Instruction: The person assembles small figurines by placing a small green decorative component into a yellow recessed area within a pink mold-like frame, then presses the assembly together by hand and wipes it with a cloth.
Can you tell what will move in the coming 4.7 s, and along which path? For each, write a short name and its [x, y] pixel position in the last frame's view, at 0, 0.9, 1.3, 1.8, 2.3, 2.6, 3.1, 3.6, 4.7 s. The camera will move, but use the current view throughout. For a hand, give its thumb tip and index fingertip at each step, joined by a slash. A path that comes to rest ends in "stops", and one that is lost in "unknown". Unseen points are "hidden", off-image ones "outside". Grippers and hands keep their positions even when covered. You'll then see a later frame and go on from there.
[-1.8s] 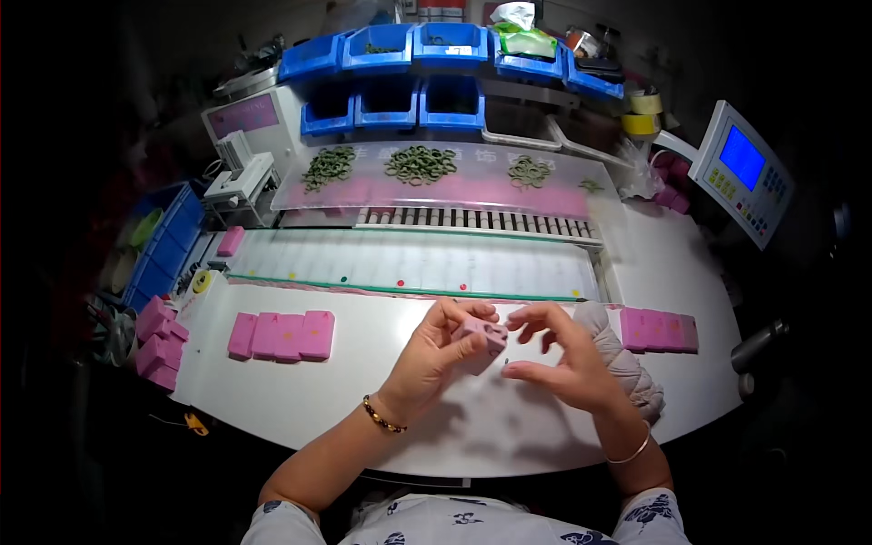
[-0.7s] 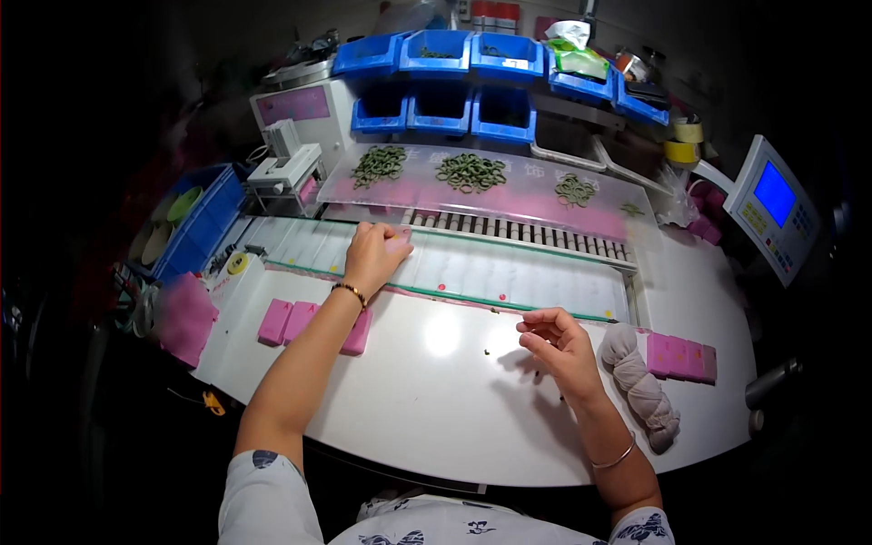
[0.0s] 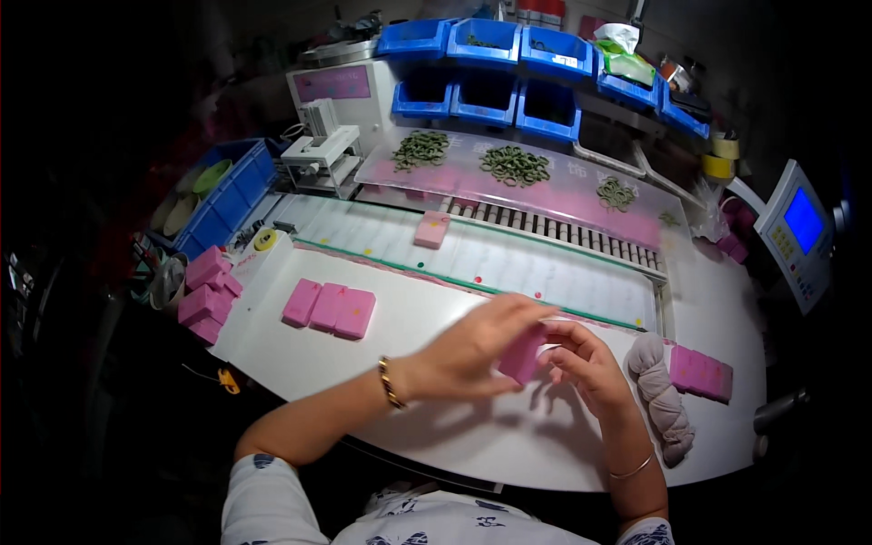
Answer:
pink rubber mold: [522, 353] [580, 314] [532, 341] [541, 354] [524, 356] [548, 380] [536, 376] [536, 376] [518, 370]
green wax ring: hidden [553, 313] [523, 330] [531, 356] [578, 325] [560, 331] [548, 326] [549, 328] [555, 333]
left hand: [520, 378]/[559, 310] [562, 329]/[560, 280] [531, 296]/[526, 314] [532, 305]/[536, 317] [522, 283]/[537, 315] [565, 335]/[570, 327] [555, 333]/[558, 331] [556, 342]/[556, 336] [543, 341]/[537, 342]
right hand: [550, 355]/[544, 334] [592, 334]/[610, 285] [525, 384]/[523, 365] [538, 363]/[551, 356] [595, 325]/[598, 325] [576, 335]/[582, 332] [568, 341]/[576, 335] [588, 332]/[579, 361] [577, 336]/[592, 307]

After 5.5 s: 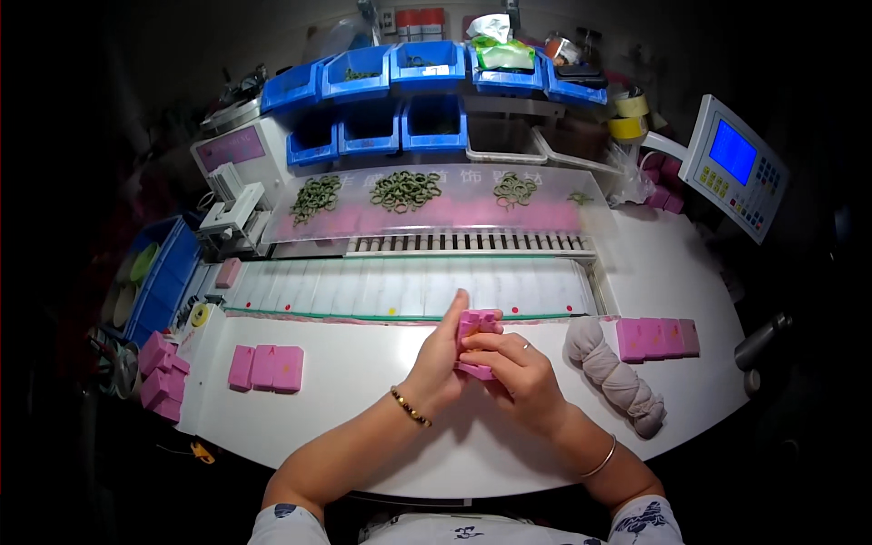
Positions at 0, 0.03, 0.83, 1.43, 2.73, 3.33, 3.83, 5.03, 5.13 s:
pink rubber mold: [477, 342] [474, 343] [447, 374] [476, 391] [429, 363] [452, 411] [345, 281] [328, 279] [328, 279]
pink rubber mold: [287, 368] [287, 368] [287, 368] [287, 368] [287, 368] [287, 368] [287, 368] [464, 365] [478, 363]
gray cloth pouch: [613, 375] [613, 375] [592, 377] [518, 400] [578, 370] [597, 380] stops
left hand: [468, 294]/[498, 314] [457, 298]/[492, 318] [430, 318]/[475, 333] [456, 329]/[498, 343] [410, 335]/[437, 337] [437, 432]/[459, 388] [357, 289]/[339, 279] [475, 388]/[466, 317] [491, 389]/[498, 314]
right hand: [483, 372]/[472, 354] [484, 375]/[469, 358] [571, 406]/[563, 353] [521, 412]/[485, 383] [548, 376]/[539, 331] [479, 402]/[475, 374] [495, 341]/[500, 300] [462, 394]/[468, 346] [477, 384]/[484, 341]

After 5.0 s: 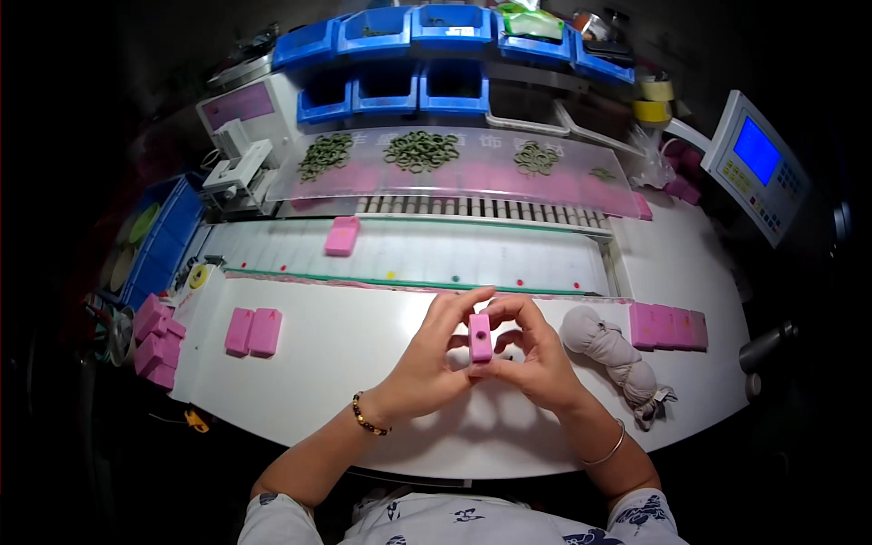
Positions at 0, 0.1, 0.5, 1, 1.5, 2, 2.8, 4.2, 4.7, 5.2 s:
pink rubber mold: [480, 337] [497, 334] [498, 303] [448, 339] [459, 343] [447, 336] [464, 372] [476, 360] [473, 357] [420, 326]
green wax ring: hidden hidden [476, 311] [449, 330] [456, 351] [500, 309] [482, 318] [501, 322] [498, 319] [476, 310]
left hand: [488, 362]/[485, 286] [505, 365]/[519, 285] [488, 333]/[476, 260] [445, 283]/[453, 305] [445, 287]/[453, 297] [431, 272]/[457, 300] [489, 321]/[490, 319] [488, 326]/[490, 319] [488, 322]/[485, 316] [464, 303]/[458, 309]
right hand: [475, 368]/[484, 317] [492, 359]/[502, 313] [521, 316]/[517, 275] [455, 384]/[445, 365] [470, 358]/[476, 348] [524, 306]/[526, 303] [504, 324]/[512, 318] [506, 326]/[511, 324] [506, 324]/[512, 322] [508, 321]/[520, 293]

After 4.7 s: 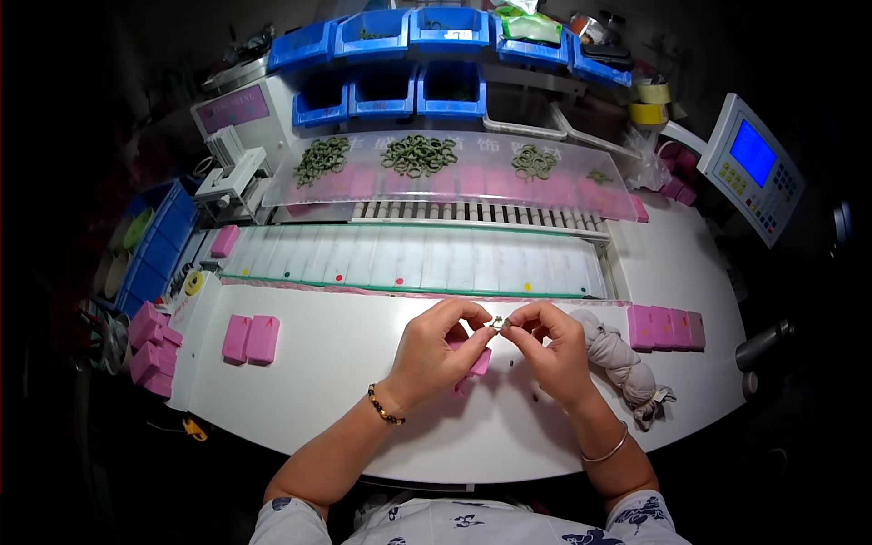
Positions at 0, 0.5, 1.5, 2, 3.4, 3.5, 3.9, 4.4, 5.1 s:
pink rubber mold: [476, 365] [432, 333] [477, 358] [470, 380] [436, 377] [407, 337] [457, 373] [473, 359] [389, 246]
gray cloth pouch: [621, 365] [621, 365] [621, 365] [604, 350] [541, 389] [575, 364] [614, 370] stops
green wax ring: [497, 324] [475, 315] hidden hidden hidden hidden hidden hidden hidden
left hand: [487, 328]/[484, 322] [463, 310]/[457, 315] [448, 288]/[500, 315] [454, 312]/[497, 334] [410, 317]/[438, 302] [376, 302]/[418, 302] [436, 333]/[463, 333] [481, 377]/[449, 345] [413, 256]/[390, 239]
right hand: [505, 330]/[511, 327] [507, 327]/[519, 298] [487, 392]/[459, 374] [611, 360]/[594, 316] [550, 402]/[511, 367] [582, 376]/[554, 338] [520, 373]/[520, 334] [491, 346]/[500, 324] [500, 324]/[507, 294]

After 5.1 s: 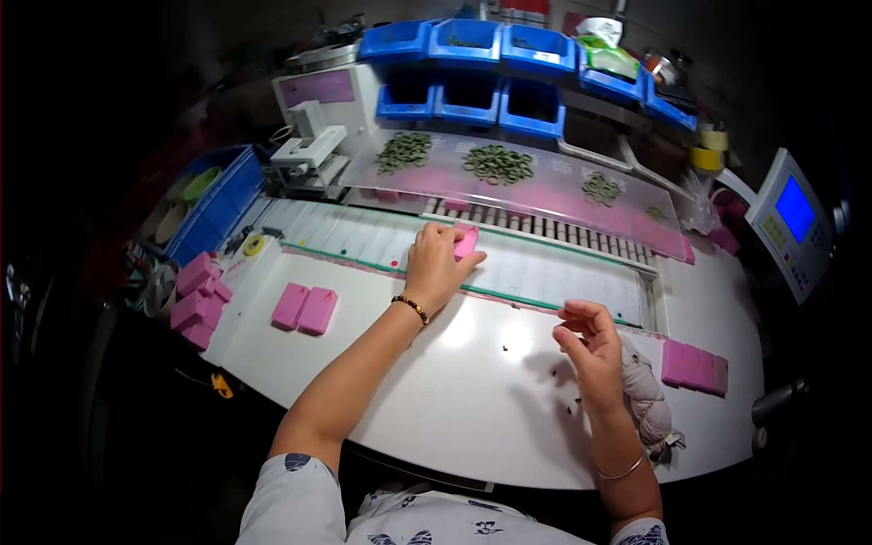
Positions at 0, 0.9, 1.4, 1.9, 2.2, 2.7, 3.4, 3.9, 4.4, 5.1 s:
pink rubber mold: [465, 243] [315, 208] stops
pink rubber mold: [317, 311] [509, 358] [558, 335] [548, 331] [547, 342] [516, 363] [496, 337] [520, 377] [537, 371] [527, 368]
green wax ring: hidden hidden hidden [552, 340] [556, 338] [514, 350] [538, 337] [531, 329] [536, 350] [536, 342]
left hand: [478, 257]/[459, 238] [518, 392]/[520, 317] [562, 380]/[571, 294] [539, 370]/[549, 292] [554, 374]/[549, 325] [519, 318]/[524, 330] [485, 282]/[497, 307] [538, 337]/[539, 332] [537, 349]/[538, 341] [530, 343]/[530, 335]
right hand: [553, 333]/[563, 306] [507, 383]/[520, 333] [562, 345]/[557, 321] [557, 350]/[553, 309] [567, 329]/[560, 301] [508, 384]/[535, 309] [552, 345]/[559, 337] [557, 338]/[558, 332] [553, 350]/[554, 350] [546, 348]/[549, 335]

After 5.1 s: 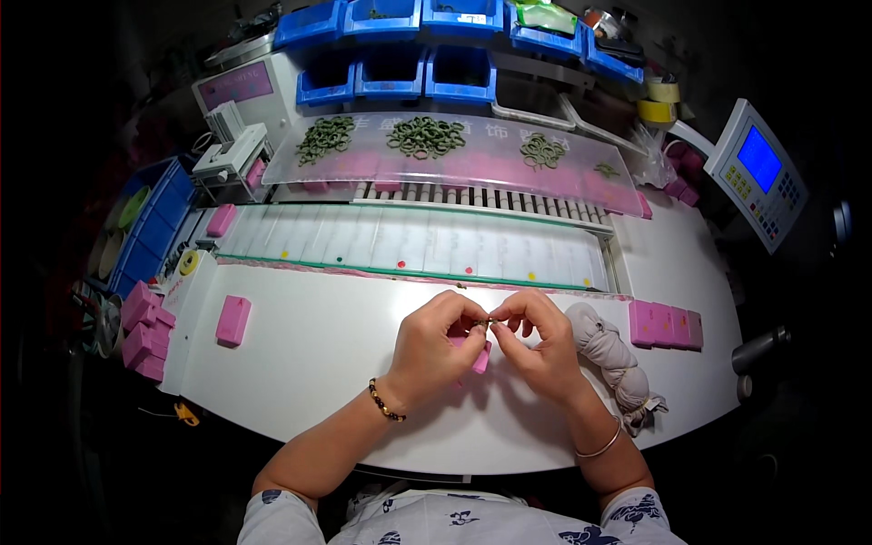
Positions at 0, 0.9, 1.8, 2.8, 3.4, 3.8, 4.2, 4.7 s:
pink rubber mold: [477, 357] [503, 203] [455, 343] [463, 357] [464, 371] [437, 326] [479, 352] [477, 296]
gray cloth pouch: [614, 361] [614, 361] [614, 361] [553, 356] [506, 403] [598, 346] [626, 376] [626, 376]
left hand: [480, 325]/[479, 317] [523, 149]/[521, 161] [445, 284]/[490, 311] [438, 298]/[485, 307] [441, 333]/[484, 322] [415, 292]/[443, 304] [480, 358]/[482, 330] [477, 324]/[463, 294]
right hand: [497, 329]/[499, 316] [532, 298]/[546, 272] [511, 406]/[486, 390] [551, 373]/[527, 331] [522, 419]/[474, 388] [601, 347]/[591, 309] [495, 361]/[504, 337] [516, 330]/[521, 299]

